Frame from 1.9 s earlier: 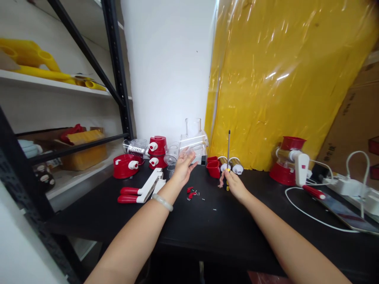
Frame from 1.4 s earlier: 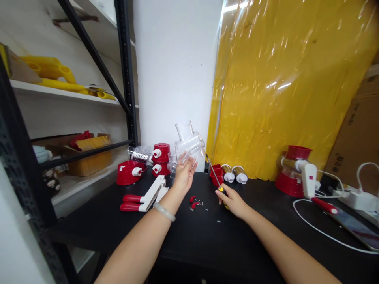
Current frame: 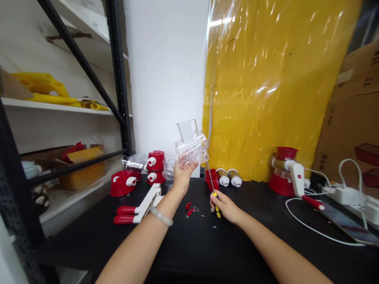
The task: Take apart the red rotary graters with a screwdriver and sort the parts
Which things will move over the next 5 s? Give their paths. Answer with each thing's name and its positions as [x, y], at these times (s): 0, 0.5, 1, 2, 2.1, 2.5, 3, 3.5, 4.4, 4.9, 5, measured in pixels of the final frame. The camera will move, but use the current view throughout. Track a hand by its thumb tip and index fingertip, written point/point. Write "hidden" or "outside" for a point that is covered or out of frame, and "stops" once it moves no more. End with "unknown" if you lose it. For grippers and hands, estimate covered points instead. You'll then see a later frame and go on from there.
clear plastic grater housing: [191, 146] [216, 136] [212, 137] [214, 138] [215, 137] [213, 137] [212, 137] [212, 137] [217, 137] stops
yellow and black screwdriver: [213, 189] [219, 185] [219, 186] [220, 185] stops
left hand: [197, 163]/[188, 153] [215, 153]/[210, 143] [212, 153]/[207, 146] [216, 157]/[210, 143] [217, 157]/[210, 143] [216, 157]/[207, 144] [215, 155]/[207, 144] [215, 155]/[207, 144] [221, 156]/[212, 145] stops
right hand: [211, 195]/[212, 204] [216, 187]/[214, 196] [216, 188]/[214, 196] [216, 187]/[216, 196] [215, 188]/[216, 195] [212, 191]/[214, 193] [212, 196]/[215, 189] [213, 193]/[216, 189] [212, 192]/[219, 192] [215, 190]/[217, 191] [215, 190]/[216, 191]

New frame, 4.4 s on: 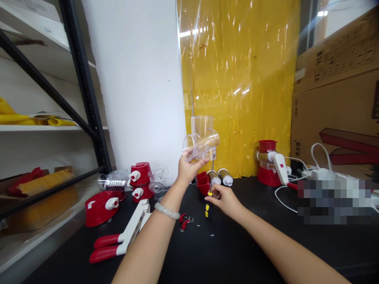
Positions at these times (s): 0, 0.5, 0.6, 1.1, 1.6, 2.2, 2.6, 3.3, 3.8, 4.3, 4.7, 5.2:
clear plastic grater housing: [201, 140] [200, 139] [200, 139] [196, 139] [199, 140] [185, 137] [181, 143] [182, 138] [183, 135] stops
yellow and black screwdriver: [211, 189] [211, 187] [211, 187] [210, 188] [210, 189] [207, 189] [214, 183] [213, 186] [213, 184] [214, 184] [213, 183] [215, 180]
left hand: [208, 160]/[197, 150] [207, 157]/[195, 149] [206, 157]/[195, 149] [204, 157]/[192, 148] [205, 157]/[194, 149] [186, 144]/[188, 146] [172, 142]/[188, 146] [185, 142]/[187, 143] [191, 146]/[189, 144] [190, 145]/[188, 142] [191, 145]/[187, 142] [199, 147]/[189, 142]
right hand: [205, 198]/[212, 197] [208, 196]/[210, 197] [208, 196]/[209, 196] [208, 195]/[203, 188] [207, 196]/[207, 196] [206, 199]/[204, 198] [213, 190]/[209, 191] [214, 189]/[207, 189] [214, 188]/[207, 188] [214, 188]/[208, 186] [214, 188]/[207, 186] [214, 185]/[211, 186]

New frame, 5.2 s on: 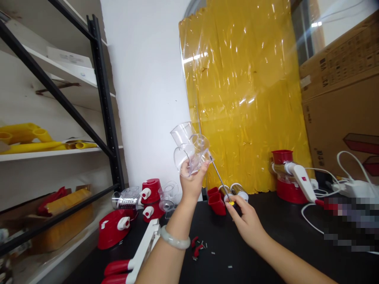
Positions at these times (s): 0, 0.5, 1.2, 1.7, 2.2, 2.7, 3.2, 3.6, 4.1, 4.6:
clear plastic grater housing: [191, 150] [201, 151] [207, 156] [209, 156] stops
yellow and black screwdriver: [229, 197] [226, 200] [227, 203] [229, 204] [232, 205] stops
left hand: [208, 163]/[197, 157] [216, 169]/[204, 160] [221, 173]/[209, 164] [222, 175]/[211, 164] stops
right hand: [228, 204]/[225, 204] [222, 209]/[225, 212] [222, 215]/[222, 206] [226, 223]/[219, 202] [225, 225]/[221, 204] [230, 228]/[224, 201] [232, 227]/[224, 197] [234, 228]/[223, 198] [238, 237]/[226, 215] [235, 235]/[224, 216]

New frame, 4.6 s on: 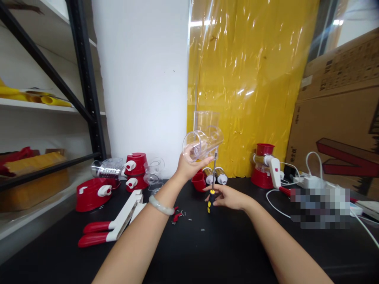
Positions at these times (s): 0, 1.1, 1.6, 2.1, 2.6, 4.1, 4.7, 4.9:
right hand: [211, 208]/[203, 193] [213, 209]/[204, 188] [211, 206]/[205, 187] [211, 205]/[206, 180] [211, 204]/[205, 179] [213, 202]/[207, 176] [212, 203]/[204, 184] [211, 207]/[205, 182]

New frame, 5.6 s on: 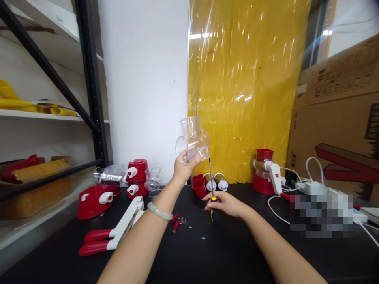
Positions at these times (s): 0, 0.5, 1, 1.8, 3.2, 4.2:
clear plastic grater housing: [193, 142] [173, 166] [178, 176] [183, 179] stops
yellow and black screwdriver: [213, 192] [233, 201] [231, 206] [240, 206] stops
left hand: [203, 157]/[197, 149] [181, 178]/[176, 175] [183, 186]/[179, 184] [192, 197]/[185, 185] [192, 199]/[186, 185] [195, 202]/[186, 187]
right hand: [208, 206]/[205, 202] [241, 211]/[238, 206] [238, 209]/[232, 202] [196, 197]/[193, 192] [200, 199]/[196, 191] [195, 204]/[194, 192]

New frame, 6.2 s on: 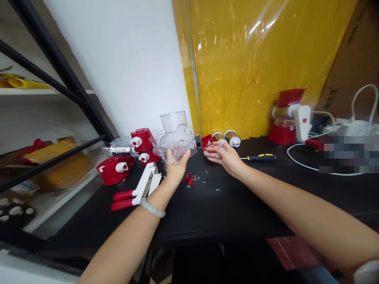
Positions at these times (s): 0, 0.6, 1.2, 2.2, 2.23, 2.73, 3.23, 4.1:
clear plastic grater housing: hidden [179, 137] [183, 137] [180, 144] [180, 145] [179, 145] [177, 142] [178, 142]
small clear plastic cover: [216, 151] [207, 158] [207, 159] [206, 161] stops
right hand: [215, 146]/[215, 144] [206, 154]/[208, 151] [206, 155]/[206, 151] [205, 156]/[205, 153] stops

